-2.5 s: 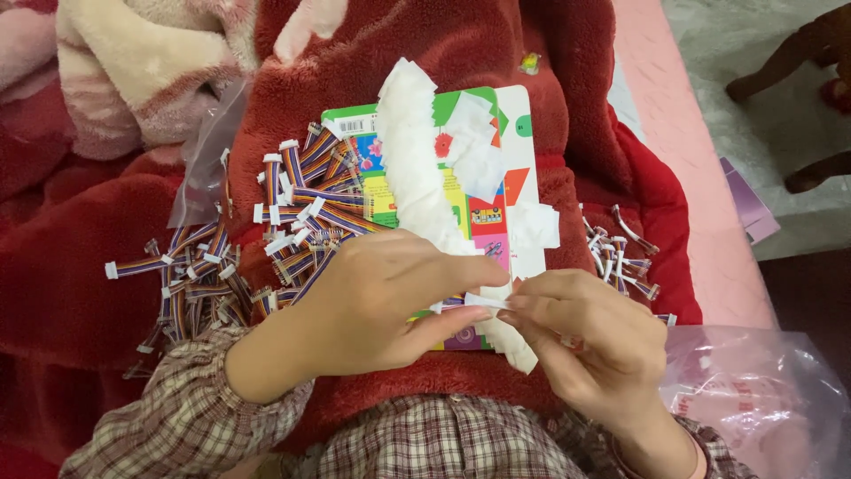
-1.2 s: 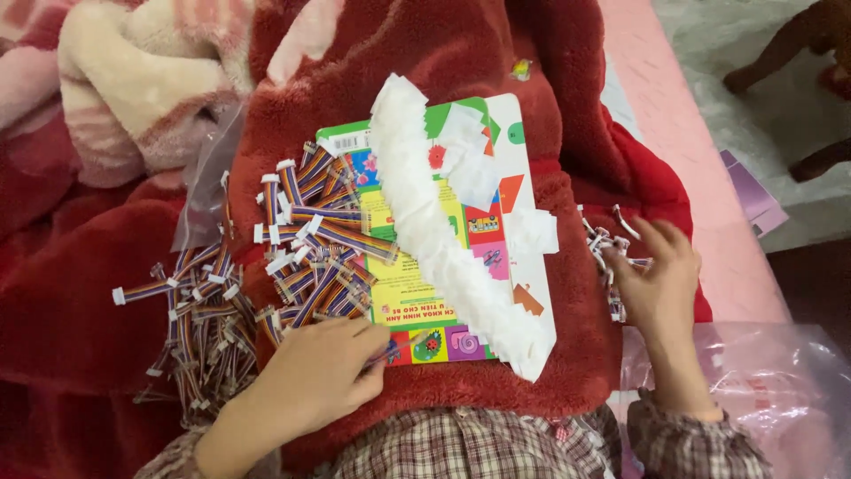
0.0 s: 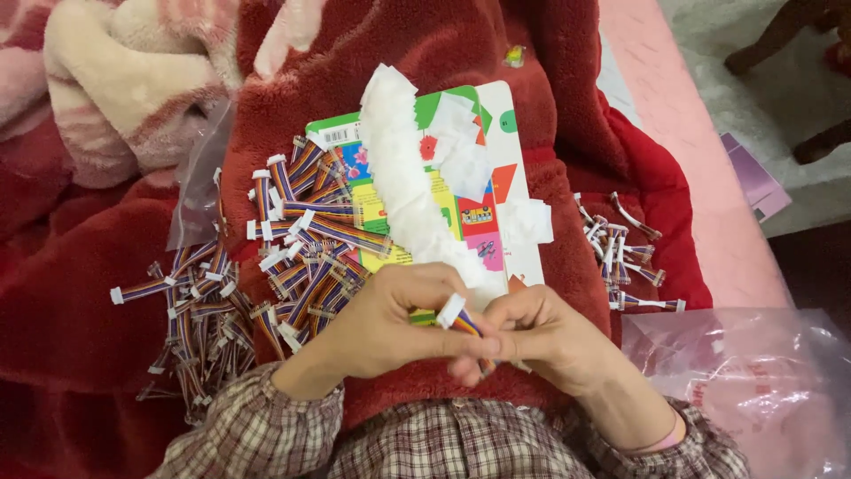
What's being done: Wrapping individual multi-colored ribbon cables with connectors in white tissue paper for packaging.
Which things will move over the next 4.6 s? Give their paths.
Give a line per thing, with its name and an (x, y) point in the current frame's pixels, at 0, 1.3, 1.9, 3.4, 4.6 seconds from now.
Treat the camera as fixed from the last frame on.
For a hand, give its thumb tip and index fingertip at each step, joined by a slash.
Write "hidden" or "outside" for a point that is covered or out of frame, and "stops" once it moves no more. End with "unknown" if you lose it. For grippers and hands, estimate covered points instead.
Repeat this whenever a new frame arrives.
multi-colored ribbon cable with white connectors: (471, 333) (499, 275) (503, 258) (472, 260) (474, 256)
left hand: (478, 354)/(486, 339) (455, 120)/(440, 120) (442, 131)/(456, 105) (446, 136)/(440, 138) (440, 102)/(440, 97)
right hand: (486, 345)/(480, 353) (507, 288)/(493, 287) (507, 271)/(495, 271) (481, 266)/(485, 266) (486, 265)/(486, 263)

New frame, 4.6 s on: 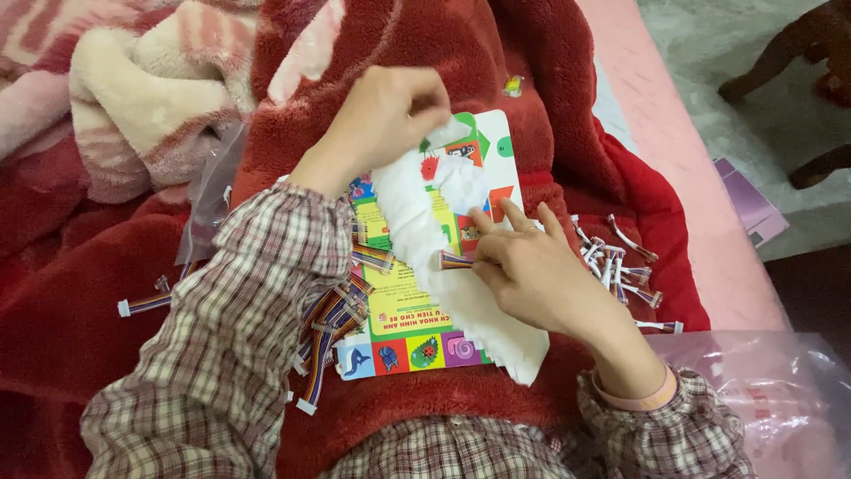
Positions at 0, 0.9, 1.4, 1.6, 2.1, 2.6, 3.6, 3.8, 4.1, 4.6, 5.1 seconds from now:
multi-colored ribbon cable with white connectors: (473, 263) (479, 101) (469, 110) (467, 111) (484, 206) (485, 227) (470, 244) (472, 247) (456, 324) (463, 345) (472, 249)
small white tissue square: (445, 130) (451, 147) (461, 153) (455, 165) (437, 248) (452, 262) (460, 283) (403, 172) (489, 185) (524, 200) (475, 284)
left hand: (441, 118)/(441, 113) (442, 147)/(438, 142) (449, 156)/(442, 150) (441, 179)/(437, 178) (423, 247)/(399, 207) (432, 262)/(429, 260) (458, 280)/(442, 281) (435, 284)/(379, 170) (453, 348)/(450, 206) (462, 373)/(497, 234) (472, 291)/(465, 277)
right hand: (485, 272)/(485, 271) (482, 109)/(483, 124) (474, 116)/(475, 135) (468, 115)/(467, 133) (499, 219)/(484, 235) (495, 248)/(479, 248) (480, 280)/(465, 255) (488, 270)/(461, 260) (478, 345)/(463, 359) (482, 370)/(473, 371) (492, 275)/(477, 257)

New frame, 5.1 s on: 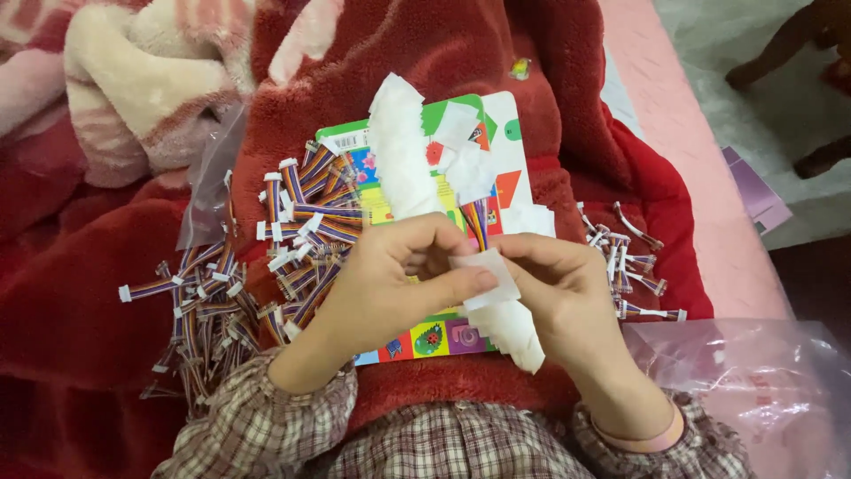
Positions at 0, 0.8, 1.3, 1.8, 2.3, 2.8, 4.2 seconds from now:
multi-colored ribbon cable with white connectors: (480, 242) (477, 252) (465, 252) (469, 276) (453, 302) (464, 311) (459, 307)
small white tissue square: (485, 278) (469, 275) (458, 269) (464, 259) (450, 289) (448, 315) (453, 309)
left hand: (482, 286)/(475, 271) (474, 275)/(452, 276) (467, 278)/(453, 265) (377, 234)/(441, 309) (436, 313)/(429, 313) (426, 327)/(432, 320) (448, 328)/(419, 296)
right hand: (500, 269)/(485, 250) (487, 286)/(476, 262) (485, 282)/(484, 268) (486, 296)/(490, 282) (473, 318)/(483, 311) (476, 322)/(469, 313) (474, 319)/(480, 316)

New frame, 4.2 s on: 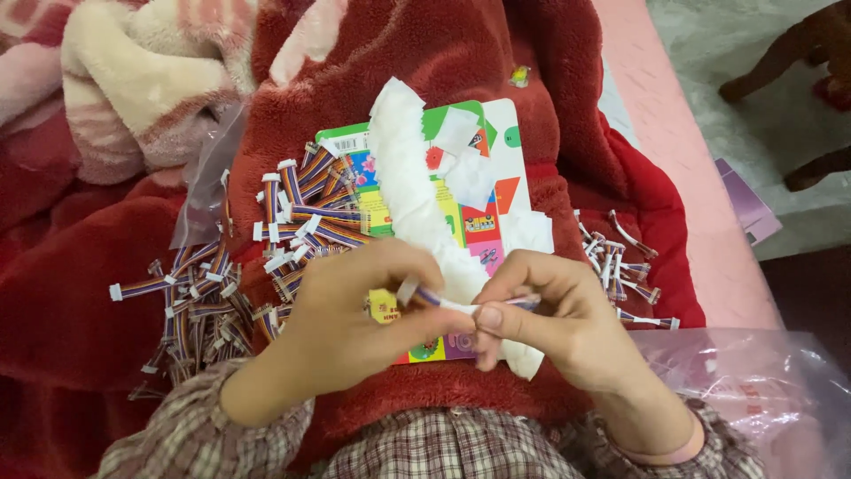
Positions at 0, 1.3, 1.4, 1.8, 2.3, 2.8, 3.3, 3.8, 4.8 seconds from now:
multi-colored ribbon cable with white connectors: (468, 306) (592, 238) (628, 227) hidden hidden hidden hidden hidden hidden
multi-colored ribbon cable with white connectors: (326, 213) (326, 213) (326, 213) (337, 217) (376, 283) (434, 280) (473, 283) (544, 206) (538, 207)
small white tissue square: (461, 307) (592, 239) (628, 231) hidden hidden hidden hidden hidden hidden
left hand: (457, 327)/(429, 295) (355, 217)/(362, 210) (309, 212)/(307, 209) (325, 233)/(303, 223) (349, 265)/(348, 252) (433, 281)/(450, 264) (461, 291)/(466, 290) (467, 167)/(471, 167) (476, 182)/(476, 183)
right hand: (482, 318)/(488, 315) (587, 238)/(578, 212) (628, 233)/(624, 215) (598, 213)/(598, 189) (476, 247)/(449, 220) (449, 306)/(424, 321) (481, 298)/(476, 316) (543, 206)/(529, 208) (539, 210)/(523, 211)

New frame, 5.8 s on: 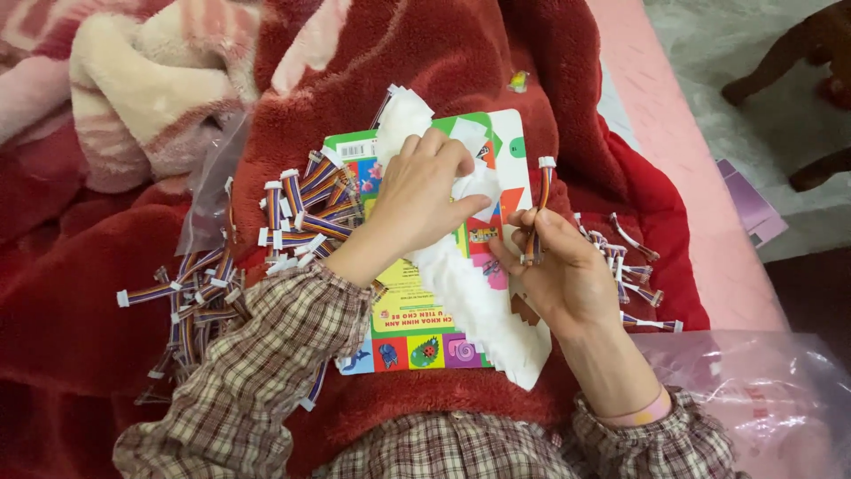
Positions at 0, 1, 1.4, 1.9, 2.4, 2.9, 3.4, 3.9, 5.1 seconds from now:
multi-colored ribbon cable with white connectors: (540, 210) (551, 203) (527, 222) (496, 242) (485, 246) (486, 244) (455, 278) (451, 298) (453, 294)
small white tissue square: (480, 190) (487, 226) (476, 245) (479, 273) (474, 263) (468, 248) (463, 255) (456, 286) (450, 293)
left hand: (483, 203)/(466, 172) (479, 240)/(483, 245) (469, 245)/(468, 219) (479, 275)/(475, 274) (483, 258)/(464, 267) (483, 254)/(460, 263) (429, 278)/(451, 293) (443, 309)/(446, 313) (443, 297)/(442, 293)
right hand: (536, 212)/(523, 213) (556, 206)/(540, 209) (533, 232)/(518, 240) (505, 265)/(489, 246) (492, 277)/(479, 248) (498, 273)/(496, 254) (486, 304)/(487, 285) (473, 315)/(486, 312) (473, 311)/(467, 288)

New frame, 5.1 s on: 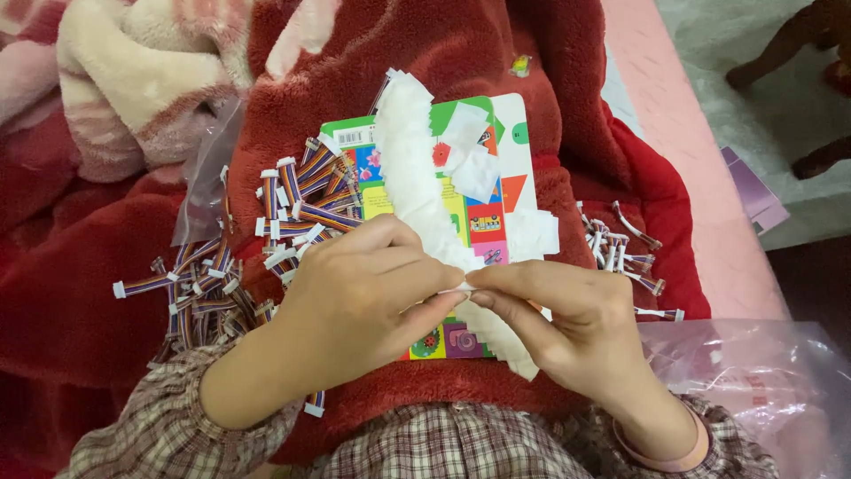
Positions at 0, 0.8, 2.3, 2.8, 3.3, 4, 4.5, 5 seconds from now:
multi-colored ribbon cable with white connectors: (463, 287) (463, 318) (492, 280) (471, 277) (474, 284) (423, 295) (469, 311) (608, 236)
small white tissue square: (461, 286) (462, 318) (482, 277) (461, 274) (467, 281) (425, 297) (467, 314) (608, 237)
left hand: (452, 290)/(452, 286) (456, 321)/(459, 310) unknown
right hand: (482, 304)/(477, 281) (485, 334)/(482, 330) (498, 303)/(520, 290) (481, 305)/(494, 288) (485, 307)/(499, 286) (446, 319)/(416, 311) (487, 327)/(477, 336) (616, 252)/(606, 233)

